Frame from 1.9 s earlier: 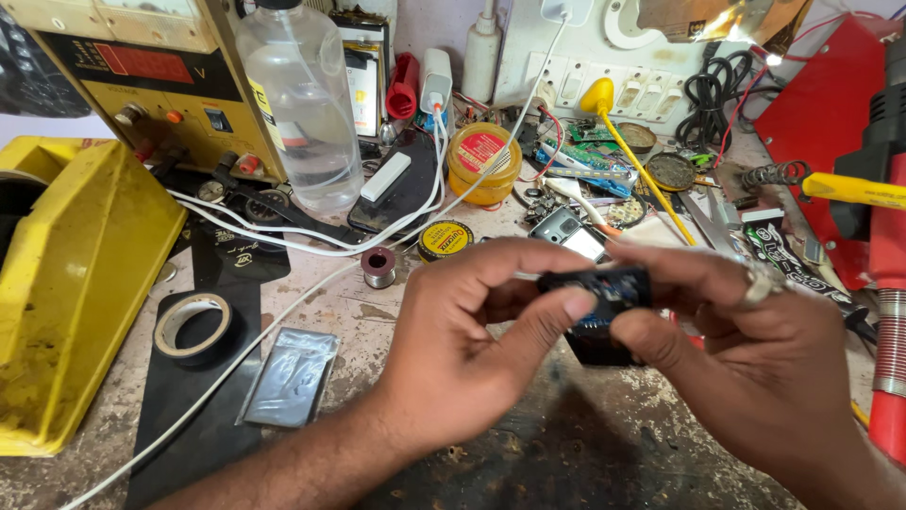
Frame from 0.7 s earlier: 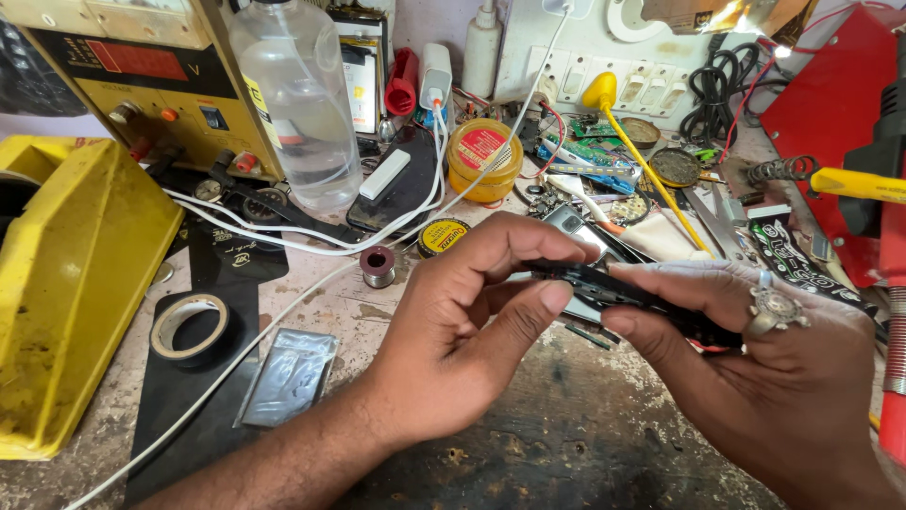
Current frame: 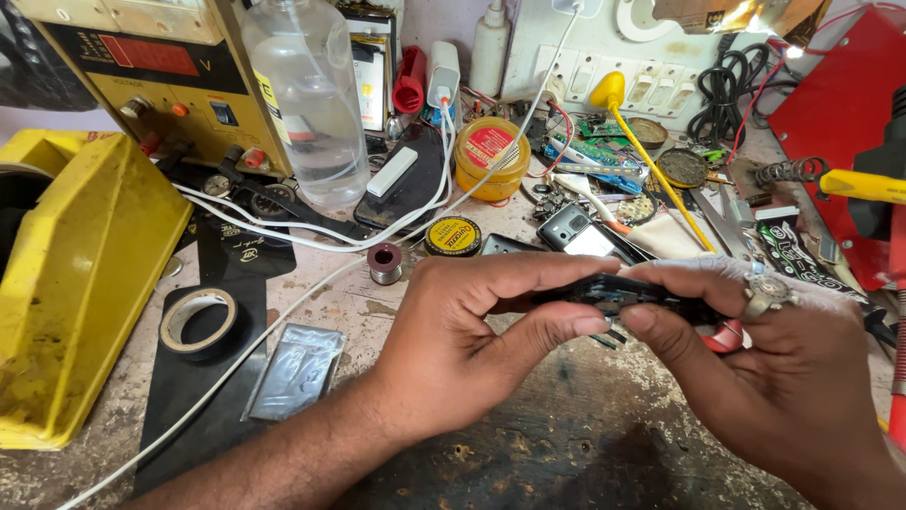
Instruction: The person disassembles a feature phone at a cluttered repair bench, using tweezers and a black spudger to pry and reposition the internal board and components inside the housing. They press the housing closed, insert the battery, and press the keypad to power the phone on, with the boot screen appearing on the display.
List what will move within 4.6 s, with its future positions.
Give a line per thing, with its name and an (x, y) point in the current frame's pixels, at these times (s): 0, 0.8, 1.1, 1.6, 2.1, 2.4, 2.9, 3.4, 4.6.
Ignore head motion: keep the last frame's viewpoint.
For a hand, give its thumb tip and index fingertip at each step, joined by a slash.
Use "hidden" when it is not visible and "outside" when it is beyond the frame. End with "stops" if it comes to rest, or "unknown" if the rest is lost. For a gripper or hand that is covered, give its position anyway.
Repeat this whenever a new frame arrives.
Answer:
black feature phone with exposed blue circuit board: (623, 296) (637, 307) (634, 309) (614, 307) (621, 309) (640, 304) (639, 304) (631, 313) (550, 217)
left hand: (584, 321)/(604, 268) (575, 300)/(588, 279) (580, 323)/(608, 285) (580, 323)/(614, 286) (577, 321)/(607, 290) (599, 338)/(605, 270) (605, 338)/(607, 290) (603, 341)/(607, 305) (499, 231)/(499, 200)
right hand: (644, 328)/(649, 296) (630, 320)/(640, 280) (632, 335)/(638, 289) (626, 328)/(633, 283) (620, 335)/(623, 287) (640, 320)/(635, 272) (646, 319)/(645, 280) (647, 331)/(650, 290) (675, 288)/(685, 281)

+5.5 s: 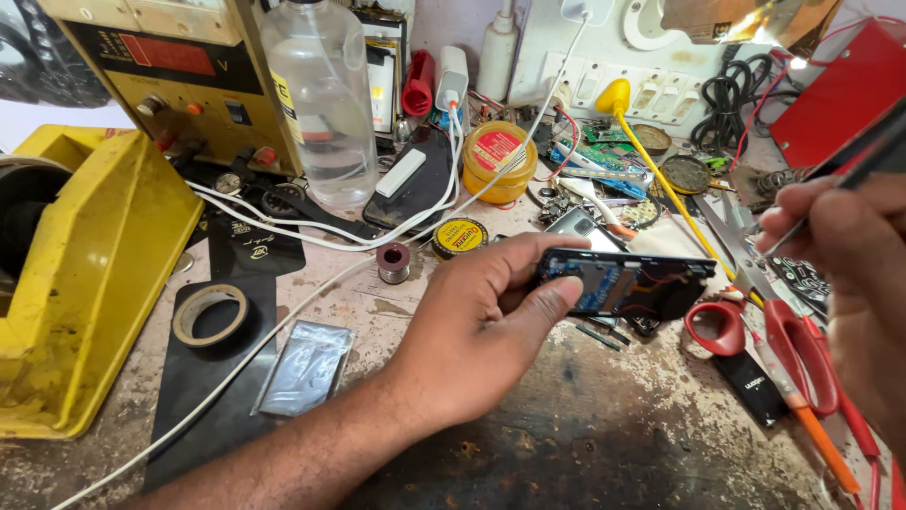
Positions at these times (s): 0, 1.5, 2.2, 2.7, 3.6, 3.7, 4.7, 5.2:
black feature phone with exposed blue circuit board: (626, 285) (598, 314) (565, 308) (568, 301) (562, 306) stops
black metal tweezers: (842, 173) (784, 338) (807, 291) (792, 336) (779, 337) (781, 344) (787, 307) (780, 331)
left hand: (571, 290)/(589, 256) (595, 334)/(614, 285) (603, 315)/(605, 264) (587, 322)/(595, 285) (575, 330)/(586, 227) (578, 328)/(586, 227) (589, 328)/(602, 242) (589, 329)/(602, 291)
right hand: (822, 204)/(811, 210) (677, 336)/(736, 297) (812, 309)/(816, 281) (728, 336)/(802, 297) (697, 331)/(761, 292) (693, 337)/(755, 294) (700, 320)/(756, 279) (702, 331)/(749, 294)

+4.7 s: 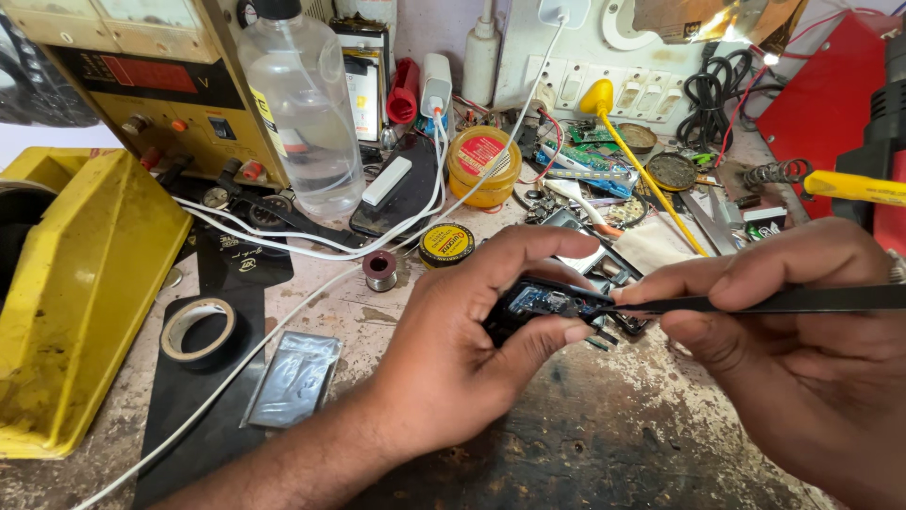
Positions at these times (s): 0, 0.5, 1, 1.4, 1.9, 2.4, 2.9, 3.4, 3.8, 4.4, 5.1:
black feature phone with exposed blue circuit board: (545, 309) (548, 313) (554, 305) (579, 309) (603, 317) (605, 307) (597, 305) (596, 314) (591, 321) (580, 329) (596, 332)
black metal tweezers: (772, 302) (765, 326) (731, 289) (713, 269) (784, 290) (722, 291) (710, 290) (699, 287) (693, 288) (696, 244) (739, 270)
left hand: (576, 329)/(585, 243) (577, 330)/(588, 291) (588, 329)/(573, 231) (600, 345)/(593, 231) (579, 341)/(615, 289) (583, 350)/(611, 280) (577, 345)/(602, 283) (579, 355)/(604, 296) (582, 338)/(596, 280) (562, 315)/(582, 230) (576, 339)/(585, 293)
right hand: (688, 317)/(740, 275) (690, 328)/(734, 290) (710, 278)/(701, 269) (644, 314)/(636, 280) (648, 330)/(667, 294) (637, 311)/(648, 277) (632, 317)/(635, 277) (635, 324)/(638, 295) (637, 308)/(635, 284) (644, 292)/(623, 266) (649, 312)/(632, 287)

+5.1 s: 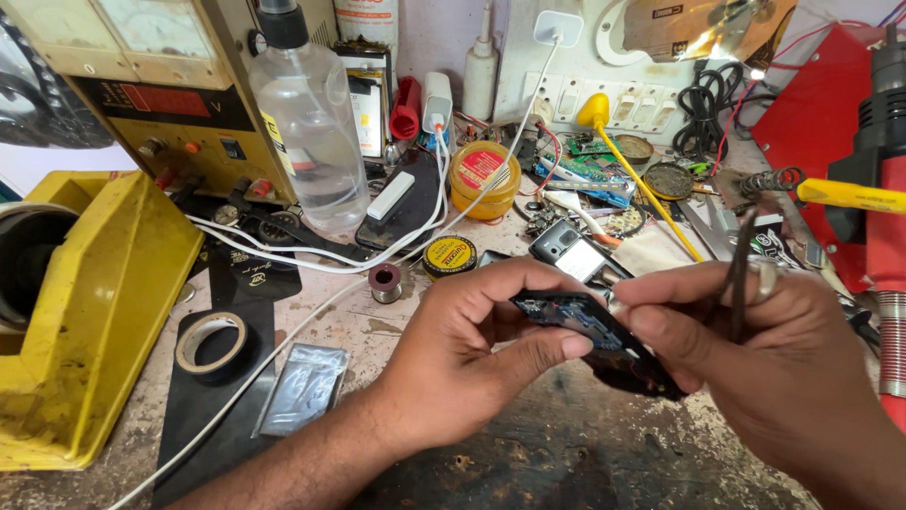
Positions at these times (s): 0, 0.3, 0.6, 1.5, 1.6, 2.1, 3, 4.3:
black feature phone with exposed blue circuit board: (597, 340) (592, 322) (602, 317) (594, 322) (598, 325) (587, 347) (579, 295) (583, 344)
black metal tweezers: (738, 276) (682, 362) (629, 388) (616, 411) (617, 415) (635, 422) (833, 224) hidden
left hand: (578, 347)/(585, 301) (562, 335)/(572, 296) (545, 347)/(560, 312) (537, 338)/(566, 310) (547, 347)/(574, 317) (561, 355)/(590, 317) (549, 301)/(532, 256) (594, 344)/(596, 297)
right hand: (650, 319)/(633, 294) (626, 379)/(629, 304) (622, 348)/(631, 308) (591, 367)/(620, 326) (593, 374)/(618, 333) (606, 361)/(635, 319) (774, 221)/(715, 243) (641, 335)/(633, 304)

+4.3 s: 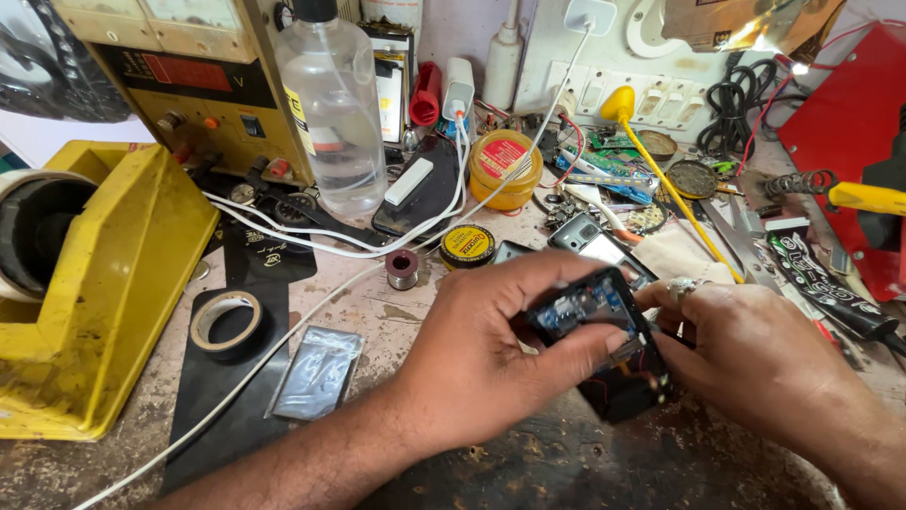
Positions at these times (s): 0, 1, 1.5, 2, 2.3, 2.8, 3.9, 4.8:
black feature phone with exposed blue circuit board: (600, 340) (640, 303) (630, 345) (589, 353) (588, 348) (599, 351) (533, 330) (570, 318)
black metal tweezers: hidden (694, 388) (694, 388) (694, 388) (694, 388) (694, 388) (683, 279) (822, 298)
left hand: (612, 341)/(616, 293) (589, 360)/(636, 268) (586, 336)/(614, 221) (603, 337)/(605, 267) (605, 349)/(602, 293) (612, 341)/(615, 273) (565, 291)/(563, 254) (592, 337)/(611, 294)
right hand: (653, 335)/(645, 304) (683, 309)/(685, 258) (683, 298)/(663, 250) (660, 325)/(641, 278) (648, 345)/(635, 302) (657, 327)/(643, 299) (679, 305)/(685, 305) (780, 317)/(852, 253)

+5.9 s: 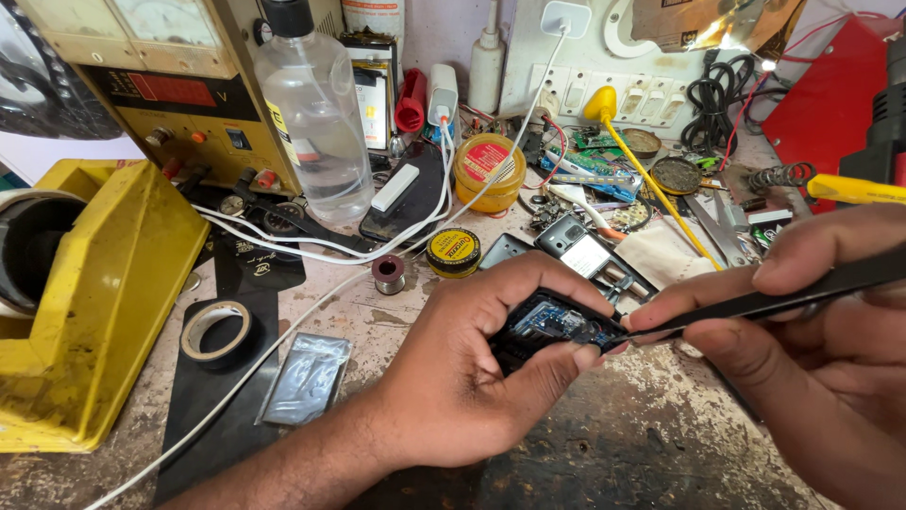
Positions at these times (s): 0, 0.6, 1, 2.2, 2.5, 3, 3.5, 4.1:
black feature phone with exposed blue circuit board: (558, 331) (561, 334) (562, 338) (586, 319) (604, 303) (609, 310) (607, 315) (597, 317)
black metal tweezers: (779, 297) (772, 284) (767, 293) (728, 277) (769, 274) (760, 296) (722, 312) (706, 268)
left hand: (583, 353)/(595, 315) (593, 345)/(597, 302) (597, 359)/(621, 315) (609, 379)/(614, 262) (598, 340)/(627, 278) (590, 351)/(615, 288) (588, 352)/(613, 294) (585, 332)/(608, 271)
right hand: (710, 315)/(755, 263) (720, 304)/(777, 254) (718, 304)/(780, 254) (657, 322)/(659, 291) (645, 322)/(666, 257) (628, 330)/(667, 282) (625, 334)/(661, 296) (630, 314)/(638, 275)

